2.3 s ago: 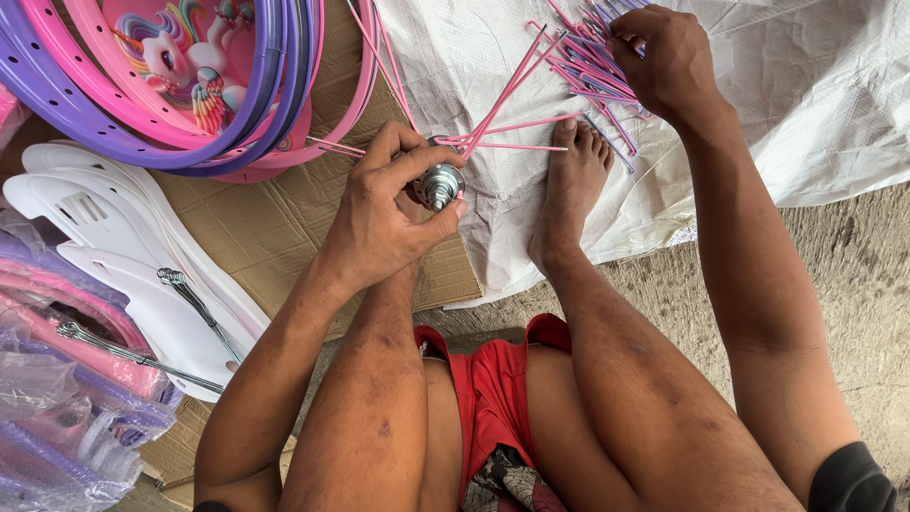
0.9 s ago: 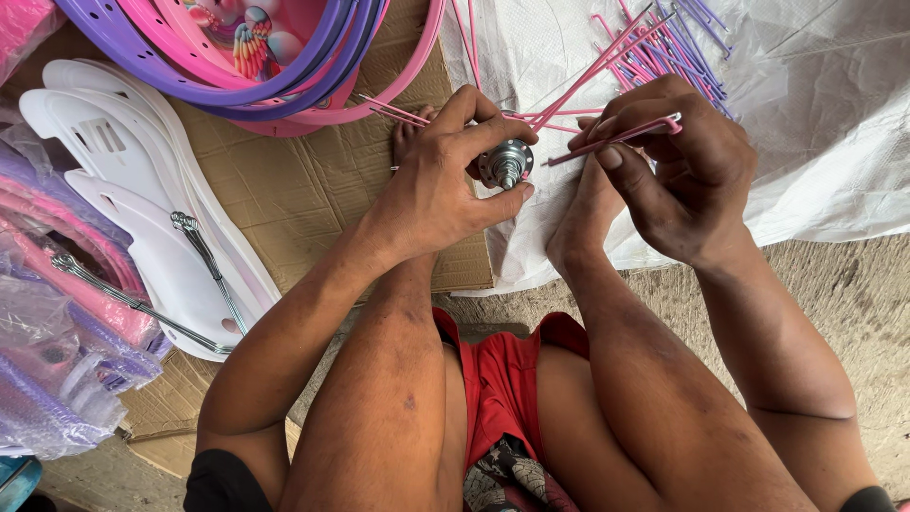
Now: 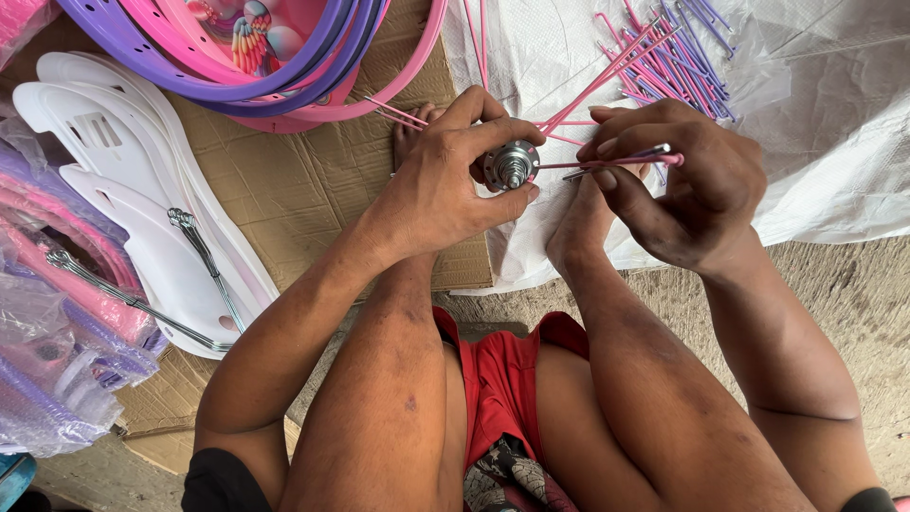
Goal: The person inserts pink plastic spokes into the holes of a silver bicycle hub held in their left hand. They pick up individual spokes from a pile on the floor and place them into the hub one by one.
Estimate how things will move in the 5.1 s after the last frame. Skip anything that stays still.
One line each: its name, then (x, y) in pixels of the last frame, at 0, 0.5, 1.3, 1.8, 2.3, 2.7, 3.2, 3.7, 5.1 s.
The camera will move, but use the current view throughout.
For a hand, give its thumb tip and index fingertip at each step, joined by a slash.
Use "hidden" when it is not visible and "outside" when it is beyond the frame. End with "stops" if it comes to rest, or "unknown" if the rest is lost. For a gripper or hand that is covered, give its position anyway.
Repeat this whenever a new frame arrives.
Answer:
silver bicycle hub with pink spokes: (510, 165) (513, 166) (483, 150) (466, 152) (457, 158) (450, 160) (446, 163) (455, 162) (482, 171)
pink plastic spokes: (614, 162) (571, 181) hidden hidden hidden hidden hidden hidden hidden
left hand: (534, 199)/(540, 142) (537, 203)/(542, 144) (491, 171)/(507, 122) (480, 175)/(495, 132) (467, 181)/(481, 137) (462, 181)/(475, 138) (456, 185)/(470, 143) (462, 184)/(479, 140) (492, 193)/(504, 154)
right hand: (592, 161)/(609, 145) (562, 190)/(564, 165) (726, 75)/(728, 62) (657, 93)/(670, 83) (662, 75)/(675, 69) (704, 57)/(712, 46) (668, 101)/(691, 75) (660, 87)/(678, 70) (648, 91)/(649, 77)

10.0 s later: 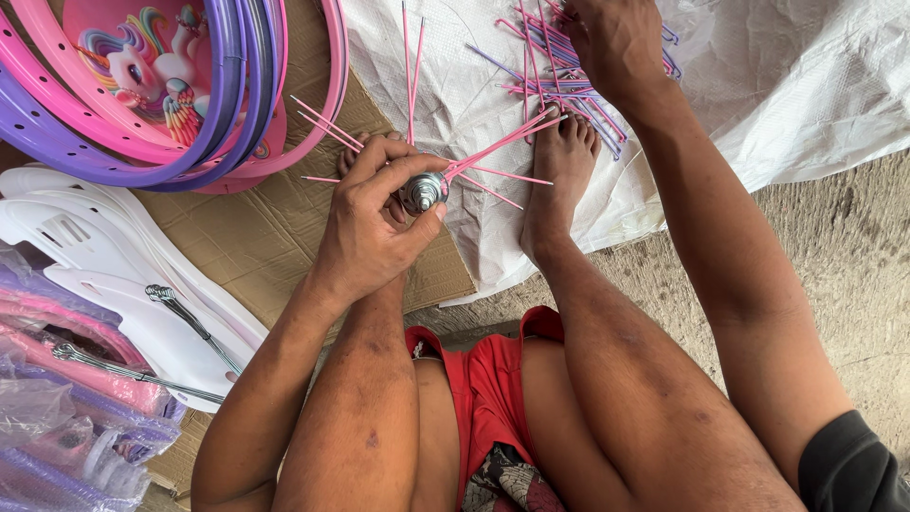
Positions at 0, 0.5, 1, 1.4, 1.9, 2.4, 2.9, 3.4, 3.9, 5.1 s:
silver bicycle hub with pink spokes: (424, 192) (429, 190) (426, 187) (408, 176) (416, 167) (428, 168) (438, 172) stops
pink plastic spokes: hidden hidden (595, 48) (571, 87) (624, 83) (535, 89) (536, 92) (555, 120) (560, 96) (426, 152)
left hand: (441, 212)/(443, 170) (443, 212)/(446, 169) (441, 210)/(443, 165) (429, 192)/(429, 146) (437, 188)/(432, 137) (456, 191)/(432, 94) (462, 200)/(438, 101) (468, 206)/(447, 105) (457, 194)/(441, 100) (459, 205)/(451, 96)

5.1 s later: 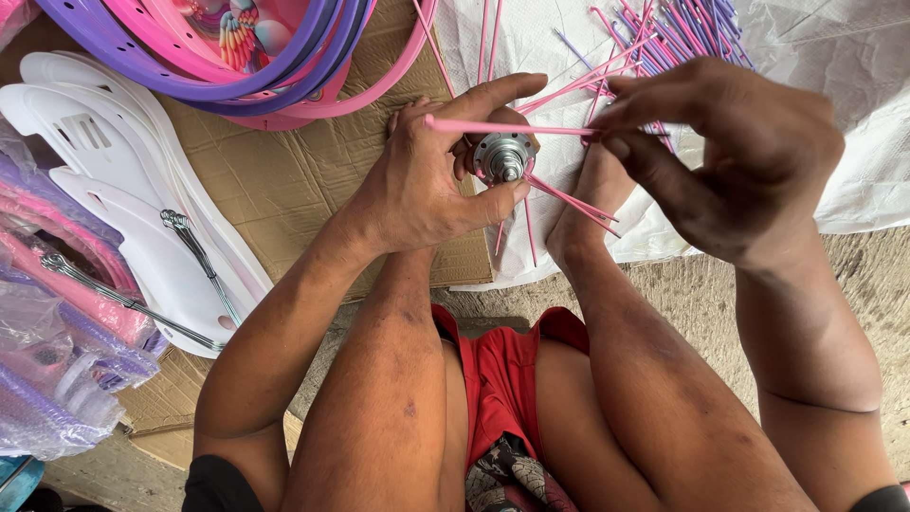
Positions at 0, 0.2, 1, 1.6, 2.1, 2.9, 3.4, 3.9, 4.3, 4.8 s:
silver bicycle hub with pink spokes: (502, 158) (504, 160) (498, 158) (496, 151) (498, 154) (493, 140) (493, 152) (484, 126) (463, 105) (476, 132)
pink plastic spokes: (512, 128) (539, 105) (595, 135) (553, 164) (565, 171) (550, 186) (518, 183) hidden hidden hidden
left hand: (518, 189)/(537, 77) (516, 194)/(537, 83) (506, 198)/(526, 64) (508, 183)/(507, 33) (514, 183)/(512, 54) (508, 165)/(495, 39) (505, 176)/(502, 52) (500, 156)/(493, 25) (488, 125)/outside (501, 160)/(490, 17)
right hand: (601, 133)/(611, 111) (596, 126)/(580, 83) (545, 153)/(548, 140) (553, 180)/(551, 161) (527, 157)/(531, 173) (525, 183)/(534, 167) (527, 188)/(546, 172) (560, 129)/(583, 121) (550, 115)/(550, 88) (535, 164)/(524, 137)

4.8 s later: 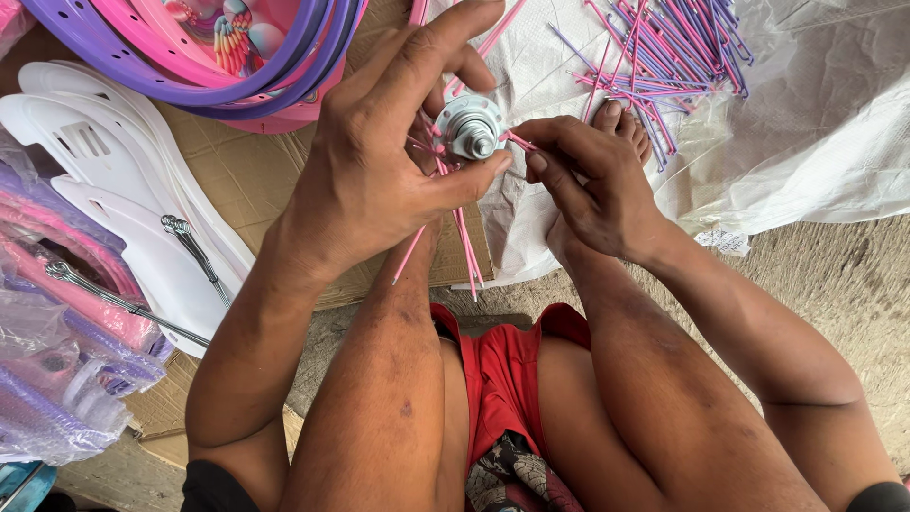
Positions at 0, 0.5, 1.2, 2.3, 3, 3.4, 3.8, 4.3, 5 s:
silver bicycle hub with pink spokes: (471, 128) (497, 101) (483, 104) (435, 129) (475, 147) (520, 131) (472, 154) (462, 157) (461, 157)
left hand: (497, 156)/(480, 11) (530, 148)/(469, 66) (488, 140)/(461, 83) (451, 157)/(437, 105) (488, 173)/(478, 127) (527, 154)/(517, 111) (484, 180)/(467, 135) (476, 181)/(456, 139) (472, 183)/(457, 138)
right hand: (533, 159)/(521, 133) (533, 157)/(530, 131) (504, 175)/(507, 134) (541, 180)/(541, 150) (594, 158)/(609, 129) (600, 151)/(605, 141) (663, 87)/(665, 83) (643, 99)/(653, 93) (650, 104)/(646, 95)

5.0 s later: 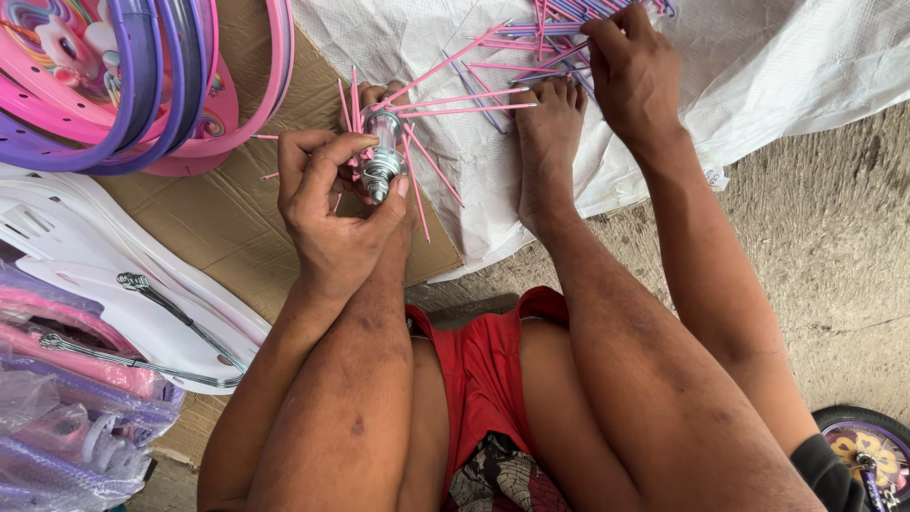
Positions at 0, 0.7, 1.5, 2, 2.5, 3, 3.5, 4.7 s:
right hand: (595, 45)/(587, 36) (591, 35)/(595, 33) (609, 99)/(610, 110) (606, 33)/(605, 18) unknown

